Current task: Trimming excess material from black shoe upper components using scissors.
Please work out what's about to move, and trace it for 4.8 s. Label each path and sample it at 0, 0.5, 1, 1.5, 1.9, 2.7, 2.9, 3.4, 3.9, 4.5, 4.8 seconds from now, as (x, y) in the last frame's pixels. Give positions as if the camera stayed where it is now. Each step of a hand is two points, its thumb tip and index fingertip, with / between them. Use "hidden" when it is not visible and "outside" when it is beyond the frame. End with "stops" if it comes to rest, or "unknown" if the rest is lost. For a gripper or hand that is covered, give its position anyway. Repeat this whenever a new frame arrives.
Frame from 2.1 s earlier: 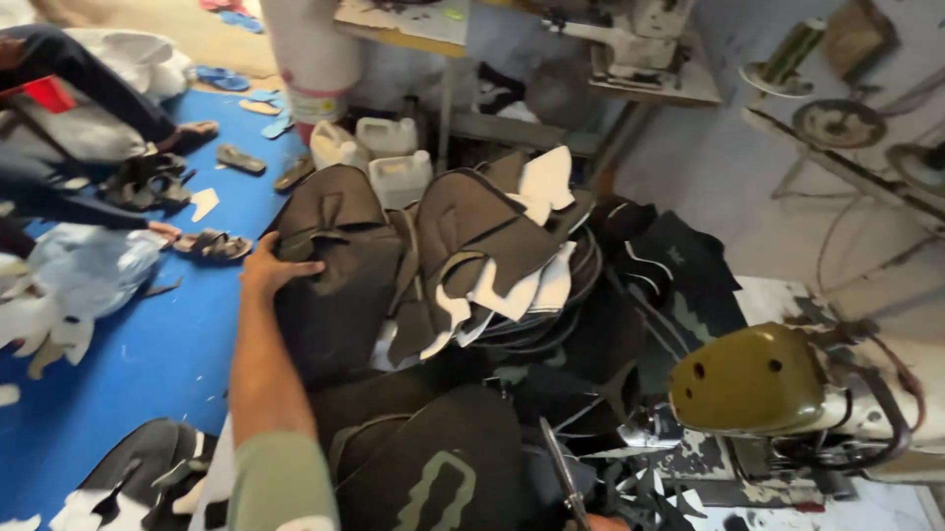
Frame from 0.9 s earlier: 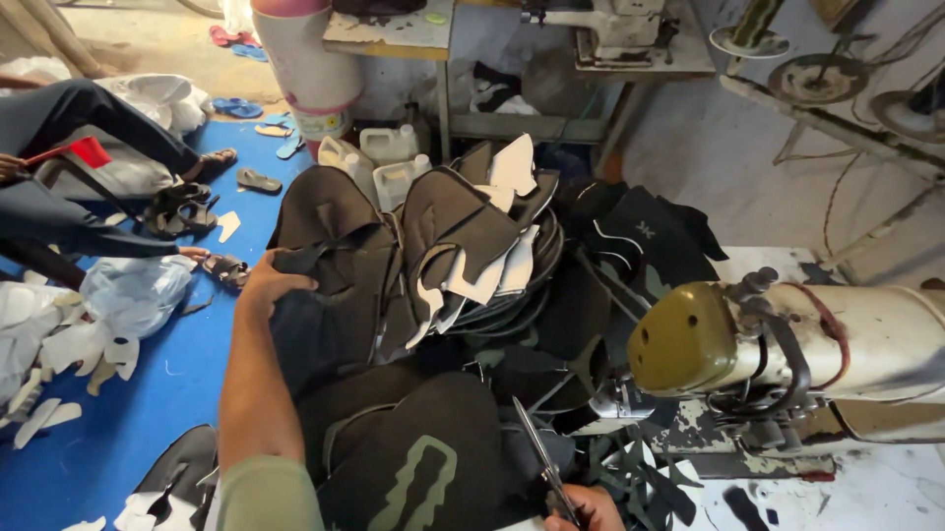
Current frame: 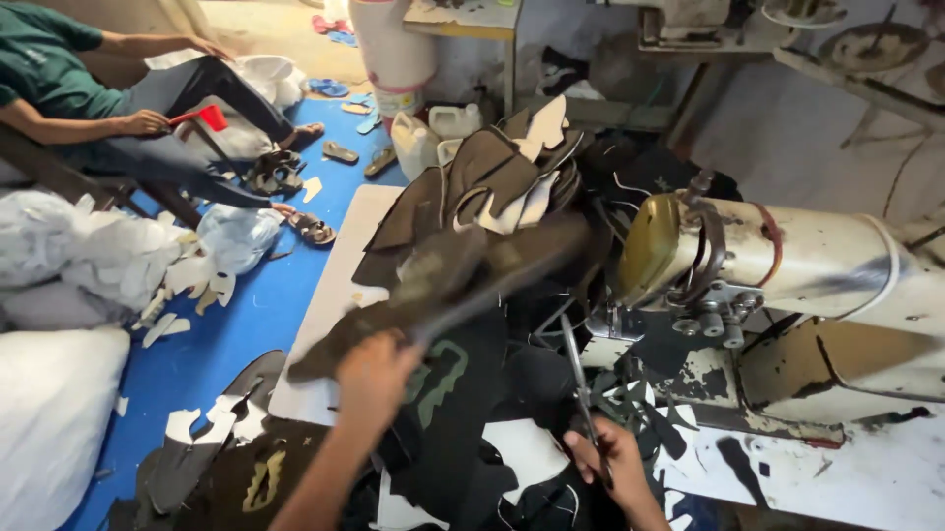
metal scissors: (582, 395) (596, 412) (593, 423) (576, 424) (580, 434) (600, 437) (605, 424) (580, 440) (603, 433) (619, 427) (638, 437)
black shoe upper with green trim: (436, 295) (364, 350) stops
black shoe upper with green trim: (402, 224) (402, 224) (381, 202) (254, 226) (437, 389) (437, 389) (437, 389) (437, 389) (437, 389) (437, 389) hidden
stack of black shoe uppers: (499, 177) (499, 177) (499, 177) (499, 177) (499, 177) (478, 170) (474, 172) (464, 162) (403, 117) (224, 200) (440, 416)
left hand: (408, 364)/(402, 351) (409, 253)/(402, 248) (400, 222)/(390, 217) (261, 247)/(233, 217) (355, 402)/(345, 374) (498, 216)/(480, 166) (483, 212)/(470, 168) (453, 221)/(445, 164) (387, 172)/(358, 132) (117, 270)/(122, 206) (358, 389)/(348, 364)
right hand: (568, 436)/(575, 446) (584, 453)/(587, 464) (581, 459)/(585, 470) (571, 472)/(577, 479) (570, 475)/(580, 485) (590, 486)/(598, 498) (597, 474)/(599, 487) (580, 487)/(594, 496) (595, 473)/(604, 486) (608, 479)/(612, 490) (621, 475)/(621, 487)

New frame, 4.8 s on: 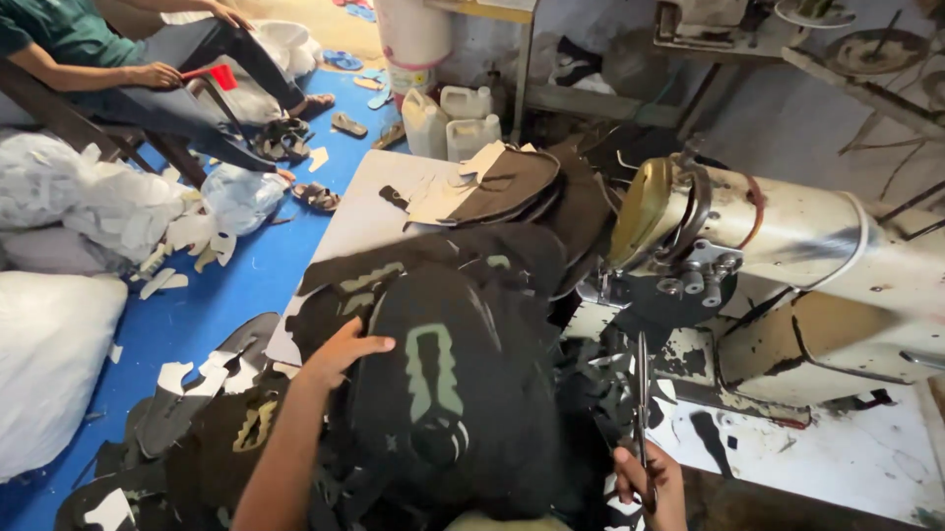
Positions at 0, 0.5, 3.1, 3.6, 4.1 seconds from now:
metal scissors: (641, 417) (620, 434) (472, 395) (469, 393) (453, 395)
stack of black shoe uppers: (450, 376) (452, 376) (436, 360) stops
left hand: (376, 338)/(369, 317) (383, 335)/(345, 311) (494, 395)/(516, 402) (492, 393)/(513, 401) (478, 396)/(492, 408)
right hand: (620, 451)/(619, 463) (604, 474)/(608, 483) unknown

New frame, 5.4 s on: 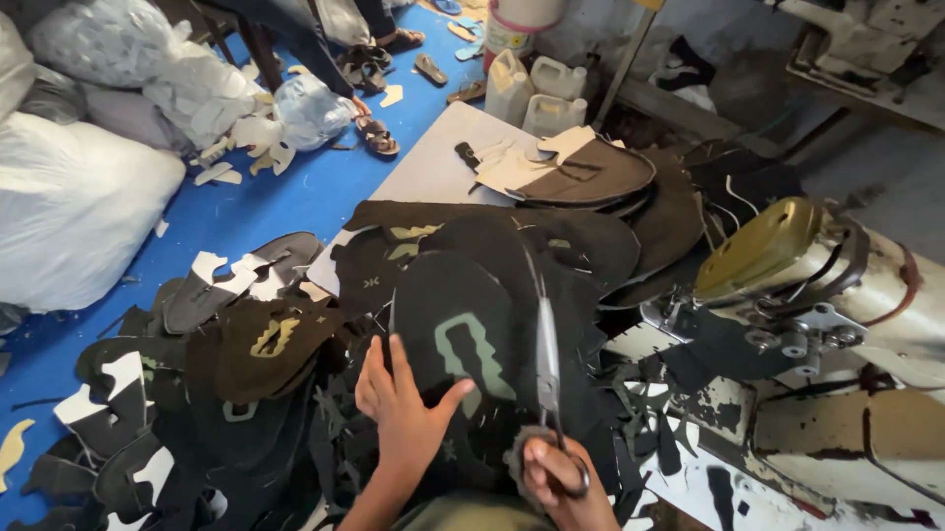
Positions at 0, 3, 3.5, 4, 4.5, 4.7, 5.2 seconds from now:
metal scissors: (548, 395) hidden hidden (525, 387) (518, 392) (512, 399) (509, 408)
black shoe upper with green trim: (465, 354) (436, 290) (433, 295) (450, 289) (454, 296) (460, 299) (462, 301)
left hand: (466, 385)/(391, 342) (461, 359)/(462, 338) (466, 367)/(467, 341) (444, 349)/(444, 325) (437, 353)/(434, 311) (431, 351)/(430, 312) (429, 331)/(431, 305)

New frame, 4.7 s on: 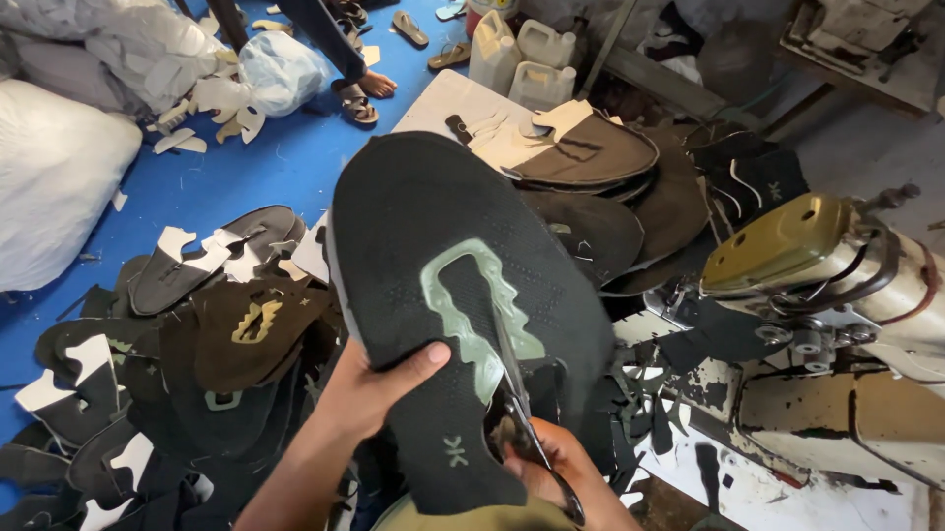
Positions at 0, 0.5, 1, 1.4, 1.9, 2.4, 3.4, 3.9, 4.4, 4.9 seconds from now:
metal scissors: (514, 391) (511, 400) (519, 404) (517, 416) (530, 421) (518, 409) (524, 366) (523, 386) (536, 383) (523, 385)
black shoe upper with green trim: (465, 295) (470, 298) (496, 327) (506, 343) (498, 326) (489, 341) (503, 330) (498, 340) (518, 346) (513, 352)
left hand: (436, 351)/(431, 307) (434, 330)/(433, 301) (454, 354)/(456, 318) (463, 369)/(466, 334) (466, 365)/(464, 331) (452, 350)/(448, 309) (475, 360)/(465, 308) (471, 351)/(467, 286) (459, 352)/(461, 282) (454, 386)/(459, 318)
right hand: (512, 469)/(511, 453) (502, 475)/(520, 478) (516, 480)/(509, 469) (512, 488)/(511, 464) (504, 469)/(513, 467) (511, 474)/(525, 475) (514, 454)/(482, 394) (523, 450)/(507, 419) (551, 450)/(526, 373) (553, 446)/(532, 384)

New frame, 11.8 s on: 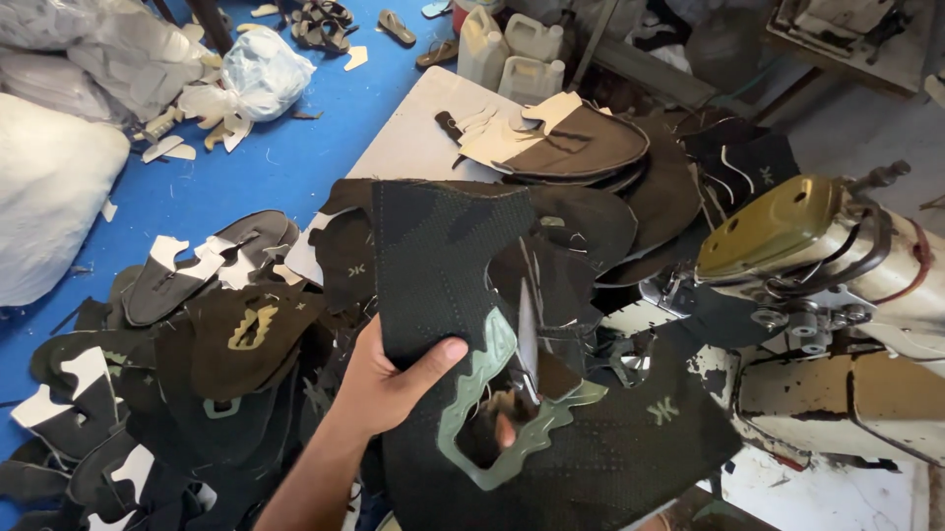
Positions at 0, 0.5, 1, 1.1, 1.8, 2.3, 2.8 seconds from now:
metal scissors: hidden hidden (516, 375) (502, 376) (556, 400) (553, 381) (527, 379)
black shoe upper with green trim: (495, 413) (483, 410) (477, 404) (470, 402) (155, 337) hidden hidden
black shoe upper with green trim: hidden hidden hidden hidden (465, 319) (465, 319) (405, 265)
left hand: (455, 347)/(450, 308) (442, 351)/(437, 323) (441, 349)/(436, 323) (431, 351)/(424, 328) (239, 350)/(225, 333) (436, 339)/(371, 282) (378, 334)/(376, 303)

